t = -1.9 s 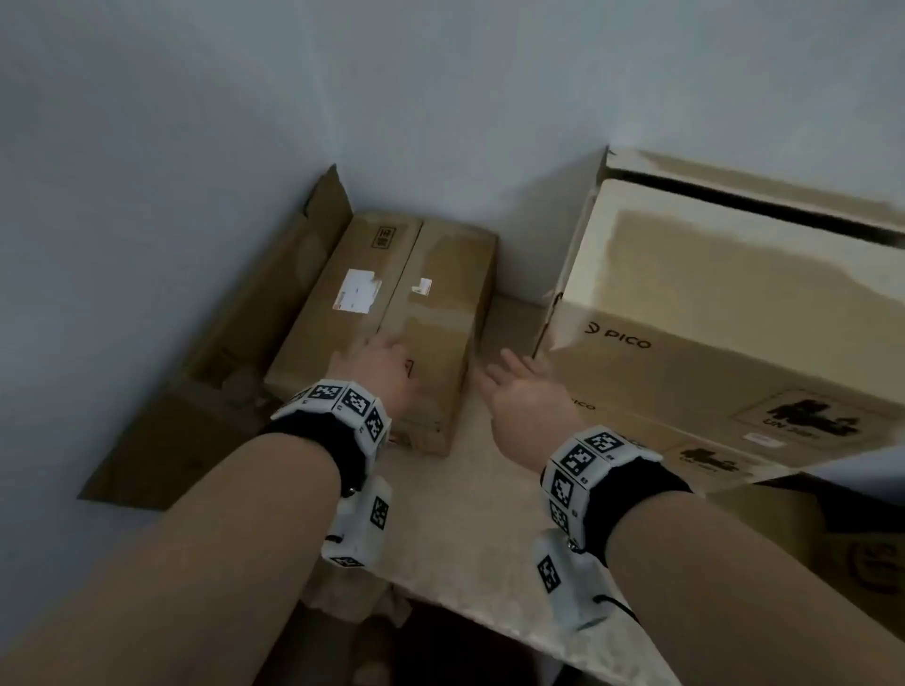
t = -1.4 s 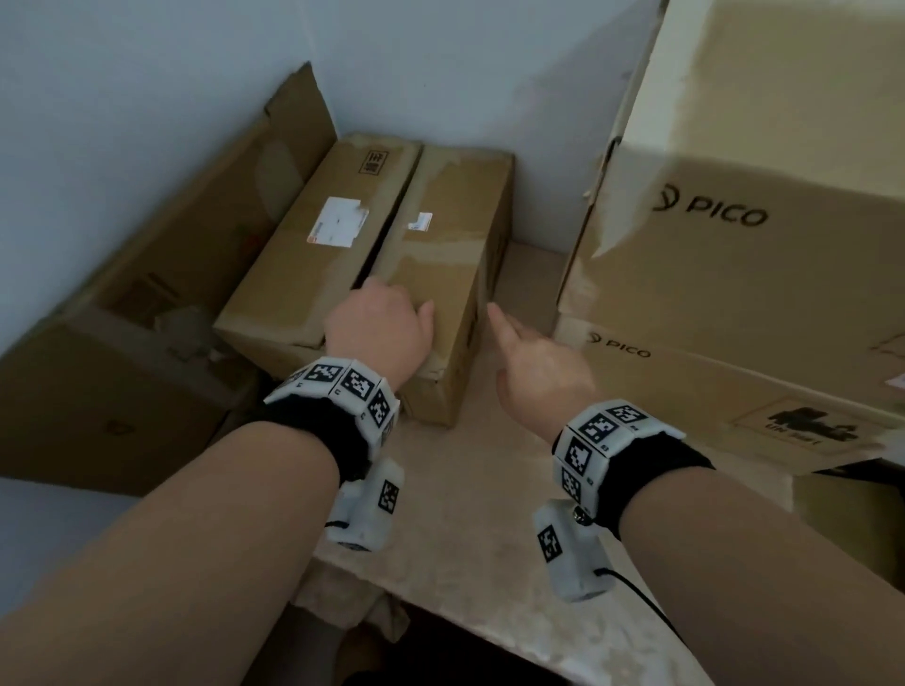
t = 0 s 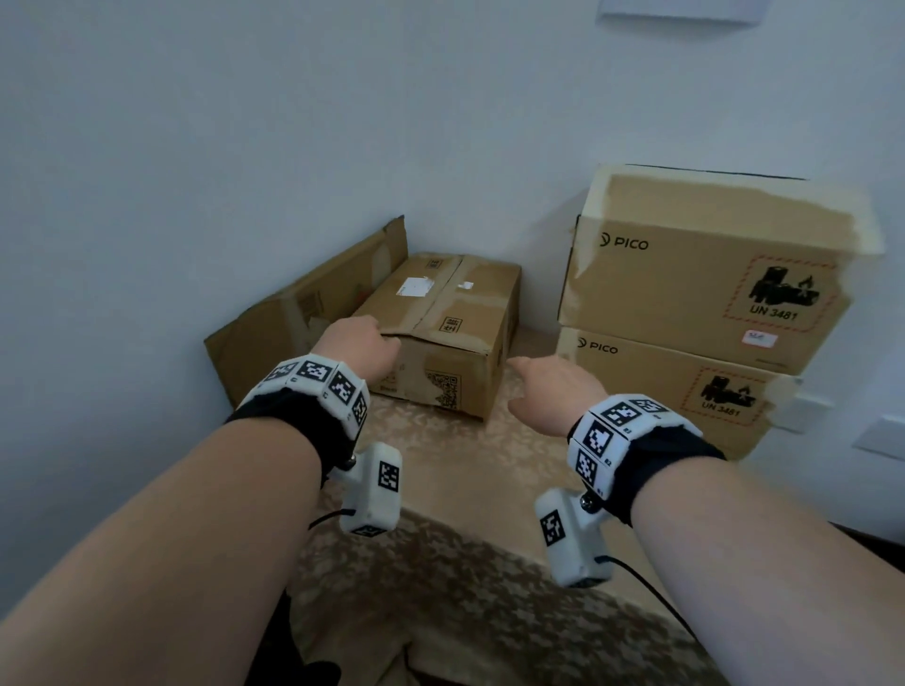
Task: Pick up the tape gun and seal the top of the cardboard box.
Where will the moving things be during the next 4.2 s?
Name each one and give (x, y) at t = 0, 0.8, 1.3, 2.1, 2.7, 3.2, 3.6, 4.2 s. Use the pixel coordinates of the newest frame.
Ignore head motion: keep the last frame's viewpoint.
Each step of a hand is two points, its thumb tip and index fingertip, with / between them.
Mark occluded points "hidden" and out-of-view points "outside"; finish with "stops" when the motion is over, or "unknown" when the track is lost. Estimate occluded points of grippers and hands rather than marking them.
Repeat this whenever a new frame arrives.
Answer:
brown cardboard box with white label: (441, 322) (438, 323) (461, 356) (499, 412) (538, 428) (574, 443) (551, 437) (579, 456)
orange and blue tape gun: hidden (671, 446) (597, 400) (669, 460) (678, 486) (792, 368) (630, 387) (657, 389)
left hand: (391, 336)/(373, 332) (375, 322)/(337, 316) (402, 357)/(384, 381) (455, 421)/(430, 406) (521, 440)/(484, 455) (608, 474)/(594, 475) (450, 399)/(434, 387) (478, 469)/(461, 393)
right hand: (521, 390)/(509, 364) (469, 362)/(496, 347) (536, 362)/(558, 375) (665, 483)/(656, 490) (698, 493)/(691, 492) (754, 398)/(733, 383) (644, 405)/(633, 383) (675, 405)/(672, 385)

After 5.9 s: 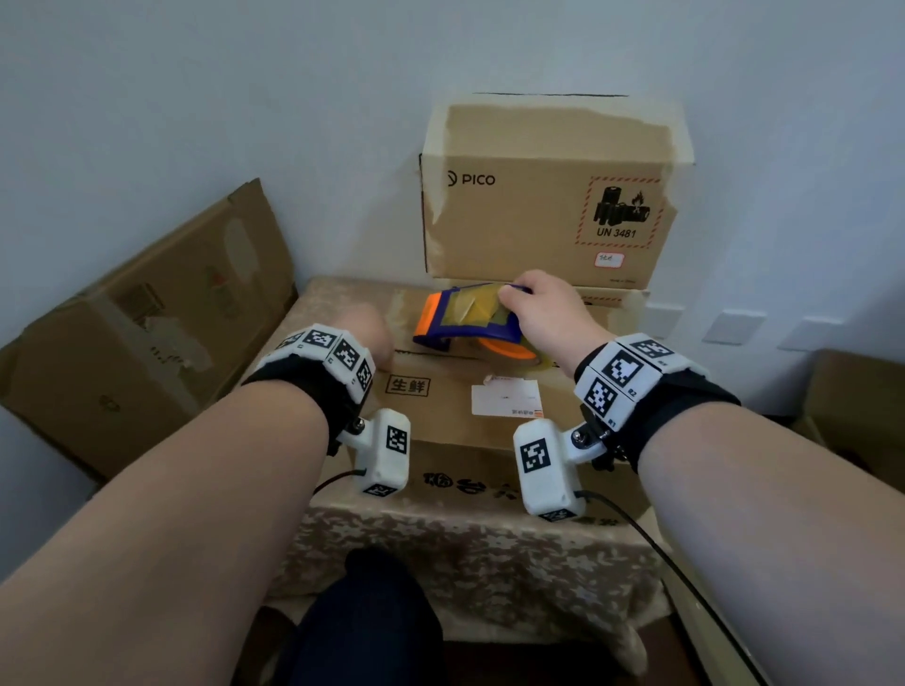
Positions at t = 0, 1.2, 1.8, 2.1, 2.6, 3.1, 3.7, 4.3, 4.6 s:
orange and blue tape gun: (478, 320) (439, 293) (463, 265) (494, 246) (517, 286) (460, 319) (439, 323) (417, 320) (408, 324)
left hand: (383, 358)/(374, 345) (358, 294)/(357, 292) (329, 254)/(334, 256) (302, 220)/(302, 219) (339, 262)/(345, 274) (346, 313)/(352, 322) (344, 316)/(343, 329) (329, 320)/(355, 347) (325, 324)/(357, 354)
right hand: (502, 283)/(501, 300) (446, 240)/(454, 271) (462, 179)/(478, 240) (495, 149)/(500, 216) (500, 200)/(527, 248) (441, 272)/(478, 297) (423, 278)/(457, 296) (367, 357)/(370, 313) (377, 374)/(365, 343)

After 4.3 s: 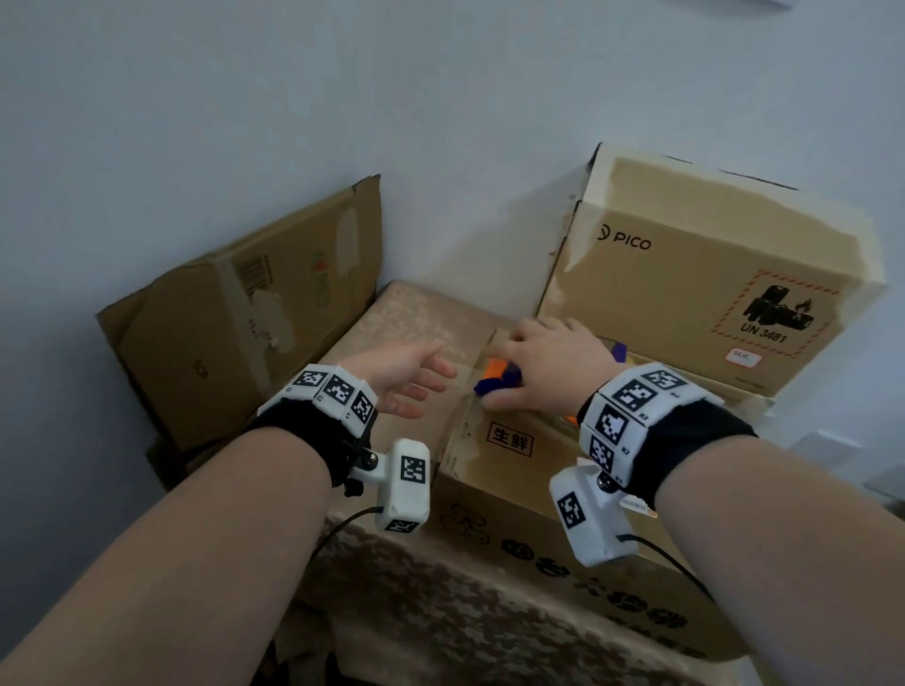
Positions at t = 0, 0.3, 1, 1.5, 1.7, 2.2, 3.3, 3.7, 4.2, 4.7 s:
orange and blue tape gun: (544, 375) (528, 374) (544, 362) (546, 362) (549, 362) (521, 393) (544, 393) (540, 397) stops
left hand: (440, 344)/(456, 378) (433, 346)/(453, 385) (433, 357)/(460, 395) (432, 347)/(454, 382) (422, 347)/(440, 377) (459, 342)/(495, 364) (456, 337)/(476, 366) (477, 366)/(492, 394) (458, 380)/(481, 402) (467, 345)/(476, 356)
right hand: (478, 397)/(482, 348) (477, 416)/(466, 376) (463, 386)/(460, 395) (458, 385)/(458, 394) (458, 382)/(459, 396) (462, 331)/(441, 330) (516, 343)/(514, 331) (526, 352)/(544, 365) stops

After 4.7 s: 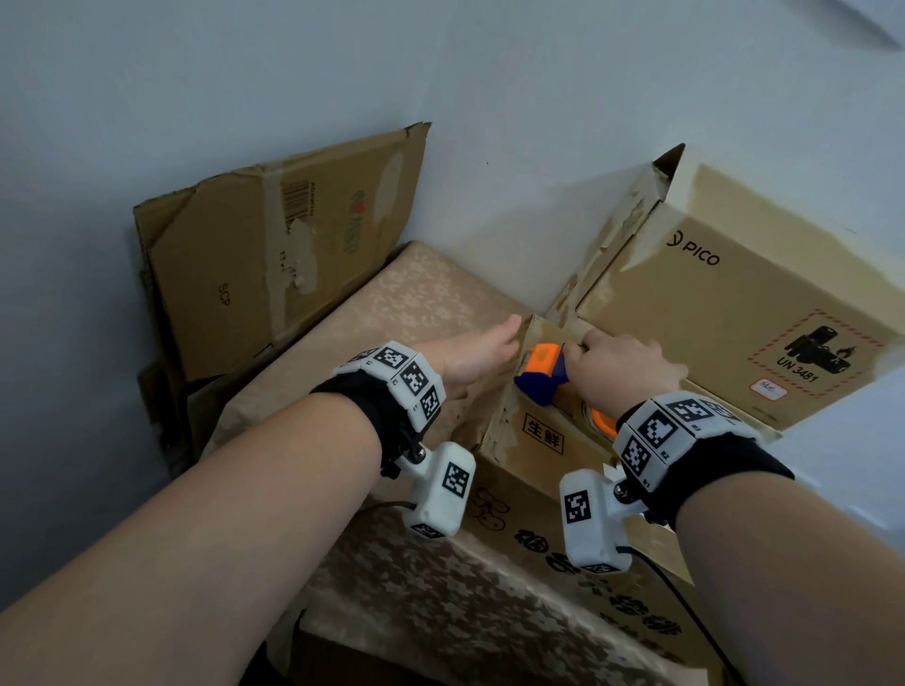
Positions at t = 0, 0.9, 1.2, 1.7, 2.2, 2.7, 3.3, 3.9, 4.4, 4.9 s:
orange and blue tape gun: (573, 392) (601, 389) (613, 391) (628, 395) (625, 394) (640, 407) (658, 412) (653, 413) (697, 430) (730, 458)
left hand: (518, 326)/(515, 338) (537, 489)/(525, 368) (534, 499)/(546, 339) (597, 524)/(620, 416) (661, 507)/(658, 386) (623, 474)/(518, 415) (598, 456)/(522, 432) (595, 539)/(523, 395) (590, 525)/(522, 389) (592, 525)/(526, 387)
right hand: (582, 343)/(588, 355) (623, 342)/(638, 333) (637, 348)/(649, 377) (650, 353)/(657, 385) (652, 356)/(633, 376) (674, 358)/(642, 381) (682, 371)/(656, 398) (675, 370)/(651, 387) (710, 385)/(701, 411) (748, 420)/(734, 434)

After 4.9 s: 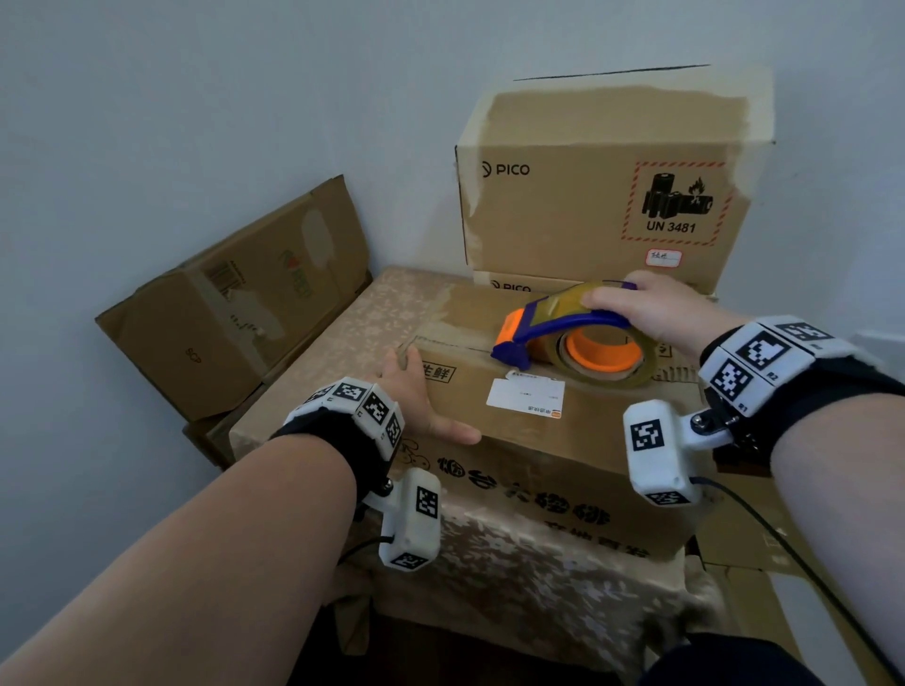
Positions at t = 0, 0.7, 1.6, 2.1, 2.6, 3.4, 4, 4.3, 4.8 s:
brown cardboard box with white label: (530, 410) (476, 401) (389, 356) (394, 350) (397, 352) (408, 349) (407, 354) (406, 350) (410, 347)
orange and blue tape gun: (577, 337) (517, 338) (405, 312) (412, 309) (410, 306) (464, 348) (468, 357) (517, 392) (542, 434)
left hand: (474, 438)/(408, 344) (404, 412)/(363, 349) (425, 430)/(396, 345) (430, 422)/(392, 340) (432, 422)/(386, 343) (426, 425)/(396, 350) (423, 433)/(388, 357) (422, 432)/(387, 361) (419, 430)/(409, 322)
right hand: (571, 295)/(598, 314) (523, 298)/(564, 323) (398, 290)/(422, 318) (406, 276)/(449, 301) (400, 284)/(427, 307) (453, 332)/(447, 351) (454, 335)/(460, 369) (501, 369)/(507, 402) (525, 419)/(537, 452)

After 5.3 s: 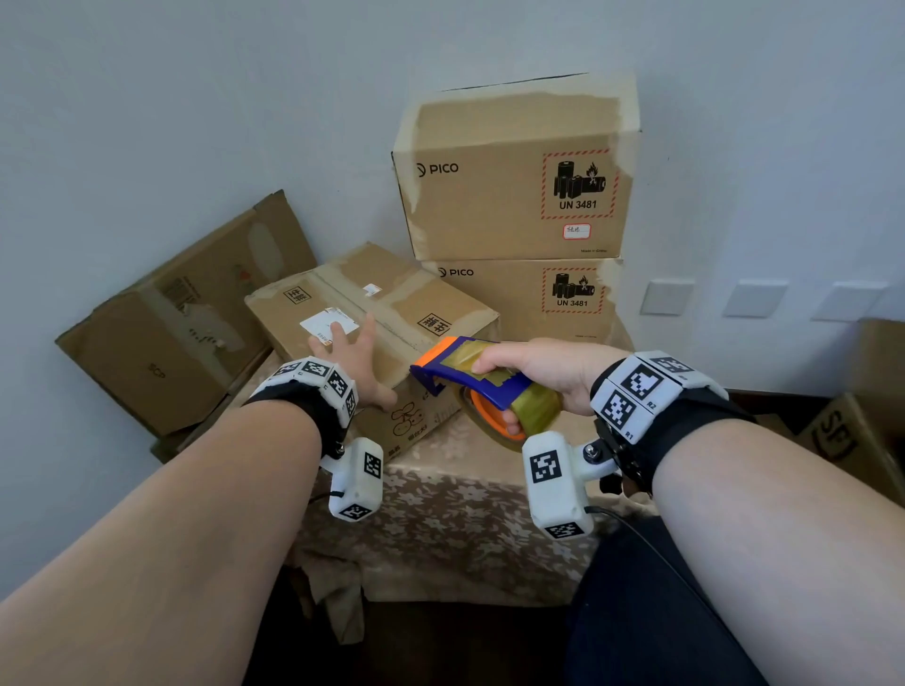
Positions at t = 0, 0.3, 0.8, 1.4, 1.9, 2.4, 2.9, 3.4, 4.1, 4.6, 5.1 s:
brown cardboard box with white label: (371, 334) (369, 332) (375, 333) (376, 334) (369, 333) (365, 331) (365, 331) (366, 328) (403, 353) stops
orange and blue tape gun: (486, 383) (490, 389) (504, 406) (513, 420) (485, 403) (472, 384) (510, 396) (535, 359) (505, 278) (481, 266) (466, 277)
left hand: (389, 406)/(369, 315) (405, 410)/(419, 325) (417, 401)/(429, 328) (417, 400)/(424, 326) (396, 392)/(420, 327) (423, 355)/(422, 329) (434, 347)/(423, 322) (438, 387)/(424, 311) (400, 329)/(385, 334) (353, 325)/(337, 321) (348, 332)/(328, 337)
right hand: (471, 372)/(484, 398) (469, 376)/(486, 404) (491, 398)/(497, 420) (499, 406)/(502, 429) (461, 375)/(475, 409) (451, 352)/(463, 379) (491, 359)/(497, 376) (523, 333)/(534, 342) (518, 278)/(524, 289) (492, 270)/(506, 259) (500, 279)/(494, 267)

